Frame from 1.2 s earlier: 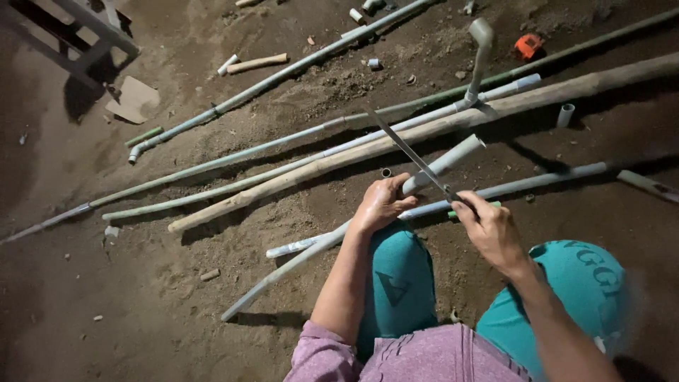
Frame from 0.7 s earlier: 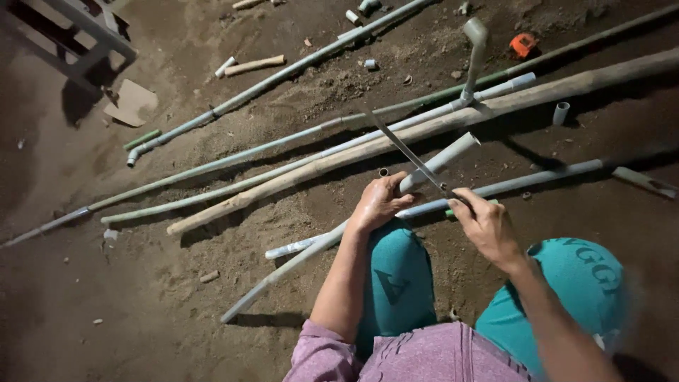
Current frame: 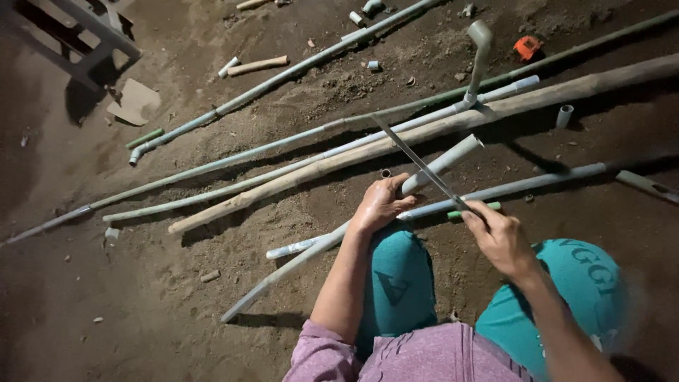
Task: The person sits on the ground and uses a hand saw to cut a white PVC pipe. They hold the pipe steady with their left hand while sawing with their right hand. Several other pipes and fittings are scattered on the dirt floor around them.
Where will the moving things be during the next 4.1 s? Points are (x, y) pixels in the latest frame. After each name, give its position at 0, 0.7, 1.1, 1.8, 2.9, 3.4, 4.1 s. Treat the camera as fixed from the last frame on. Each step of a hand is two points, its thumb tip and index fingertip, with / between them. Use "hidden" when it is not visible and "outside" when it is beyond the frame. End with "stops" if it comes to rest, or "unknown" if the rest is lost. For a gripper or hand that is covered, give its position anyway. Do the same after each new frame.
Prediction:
metal hand saw blade: (420, 163) (437, 183) (422, 167) (438, 185) (436, 183) (431, 176) (424, 172)
right hand: (463, 216)/(463, 206) (482, 236)/(481, 228) (468, 219)/(468, 211) (483, 239)/(482, 230) (481, 237)/(479, 229) (476, 230)/(474, 221) (469, 223)/(471, 214)

